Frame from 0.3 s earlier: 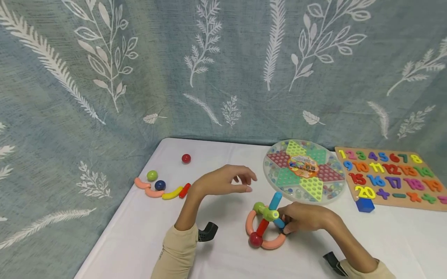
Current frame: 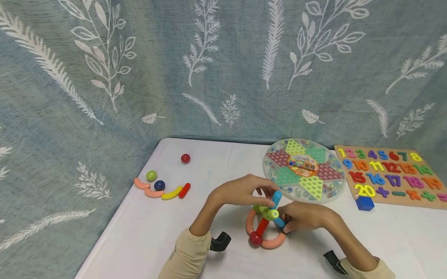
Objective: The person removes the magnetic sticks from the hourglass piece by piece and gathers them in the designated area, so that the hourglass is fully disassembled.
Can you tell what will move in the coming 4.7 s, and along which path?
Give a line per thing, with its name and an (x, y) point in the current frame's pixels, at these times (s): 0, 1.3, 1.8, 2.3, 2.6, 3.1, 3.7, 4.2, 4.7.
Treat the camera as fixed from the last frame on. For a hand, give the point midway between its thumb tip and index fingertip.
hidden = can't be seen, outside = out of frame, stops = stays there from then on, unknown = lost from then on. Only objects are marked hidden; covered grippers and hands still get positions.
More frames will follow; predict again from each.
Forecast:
light blue magnetic stick: (276, 199) (225, 171) (194, 187) (189, 194) stops
light green magnetic stick: (273, 215) (273, 215) (273, 215) (273, 215) (273, 215) (273, 215) (275, 213) (275, 209) (258, 196)
left hand: (265, 198) (218, 176) (186, 188) (183, 190) (202, 185) (259, 206) (265, 215) (265, 212) (249, 201)

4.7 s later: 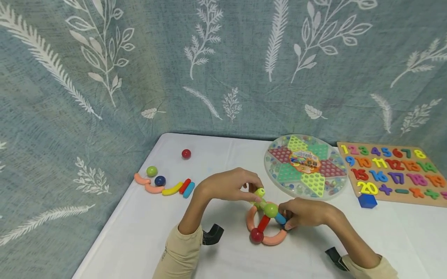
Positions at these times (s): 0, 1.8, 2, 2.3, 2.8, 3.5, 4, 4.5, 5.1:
light green magnetic stick: (259, 193) (192, 194) stops
green magnetic ball: (271, 210) (271, 210) (271, 210) (271, 210) (275, 211) (275, 213) (275, 213) (275, 213) (260, 190)
left hand: (250, 198) (191, 187) (217, 183) (259, 200) (270, 214) (269, 216) (269, 218) (269, 218) (257, 193)

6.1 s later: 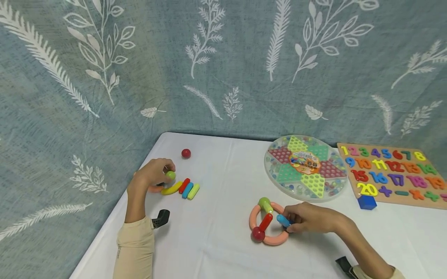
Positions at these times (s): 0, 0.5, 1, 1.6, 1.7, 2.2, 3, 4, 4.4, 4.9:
light green magnetic stick: (267, 207) (267, 207) (267, 207) (267, 207) (268, 207) (268, 208) (266, 206) (216, 199) (197, 197) (197, 194)
left hand: (167, 177) (167, 176) (203, 172) (253, 203) (256, 207) stops

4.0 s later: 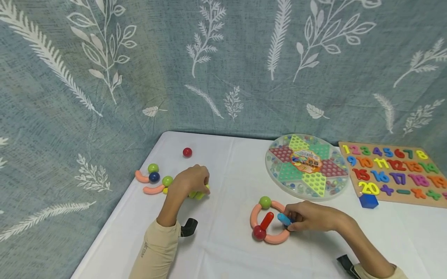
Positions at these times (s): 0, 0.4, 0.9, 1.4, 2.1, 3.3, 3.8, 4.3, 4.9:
light green magnetic stick: (217, 198) (198, 195) stops
red magnetic stick: (267, 220) (267, 220) (267, 220) (266, 215) (263, 208) (265, 207) (260, 197) (225, 183) (204, 193)
red magnetic ball: (259, 232) (259, 232) (259, 232) (256, 227) (255, 215) stops
green magnetic ball: (265, 202) (265, 202) (265, 202) (268, 199) (275, 197) stops
curved peach magnetic stick: (278, 239) (278, 239) (278, 239) (274, 234) (269, 230) stops

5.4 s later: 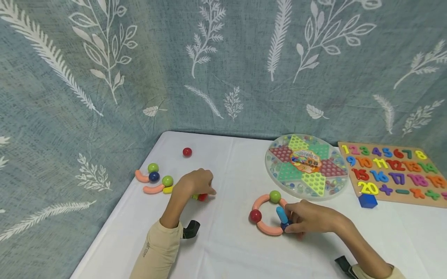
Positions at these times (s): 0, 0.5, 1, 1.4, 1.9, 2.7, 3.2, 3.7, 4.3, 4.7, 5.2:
light blue magnetic stick: (281, 215) (274, 214) (274, 216) (272, 216) (256, 199) (211, 195) stops
curved peach magnetic stick: (260, 200) (268, 194) (265, 196) (265, 196) (265, 196) (265, 196) (264, 201) (266, 201) stops
green magnetic ball: (275, 197) (279, 198) (278, 200) (278, 200) (278, 200) (278, 200) (279, 201) (283, 200) (287, 199) stops
dark blue magnetic ball: (284, 226) (276, 228) (275, 228) (275, 229) (275, 229) (275, 229) (284, 230) (285, 229) stops
left hand: (205, 191) (259, 214) (266, 219) (264, 218) (249, 200) (207, 188) (242, 207) (255, 216) (254, 213) (255, 213) (251, 214)
right hand: (274, 225) (267, 226) (269, 228) (268, 229) (267, 227) (267, 228) (274, 226) (257, 210) (261, 214) (260, 219) unknown

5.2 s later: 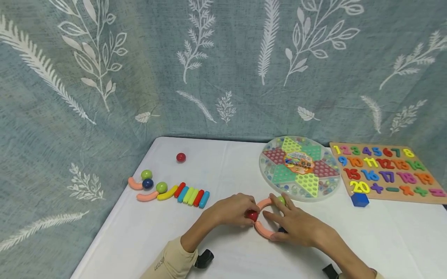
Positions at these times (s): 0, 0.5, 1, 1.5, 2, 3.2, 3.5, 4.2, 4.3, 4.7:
red magnetic ball: (251, 215) (243, 203) (202, 173) (174, 178) hidden (175, 180) stops
curved peach magnetic stick: (264, 203) (264, 203) (264, 203) (264, 203) (262, 206) (258, 208) (251, 203) (206, 172) stops
green magnetic ball: (281, 200) (281, 200) (281, 200) (281, 200) (274, 204) (271, 207) stops
curved peach magnetic stick: (263, 231) (263, 231) (263, 231) (263, 231) (266, 234) (272, 244) stops
left hand: (246, 217) (237, 204) (197, 175) (171, 178) (185, 173) (251, 209) (243, 202) (199, 172) stops

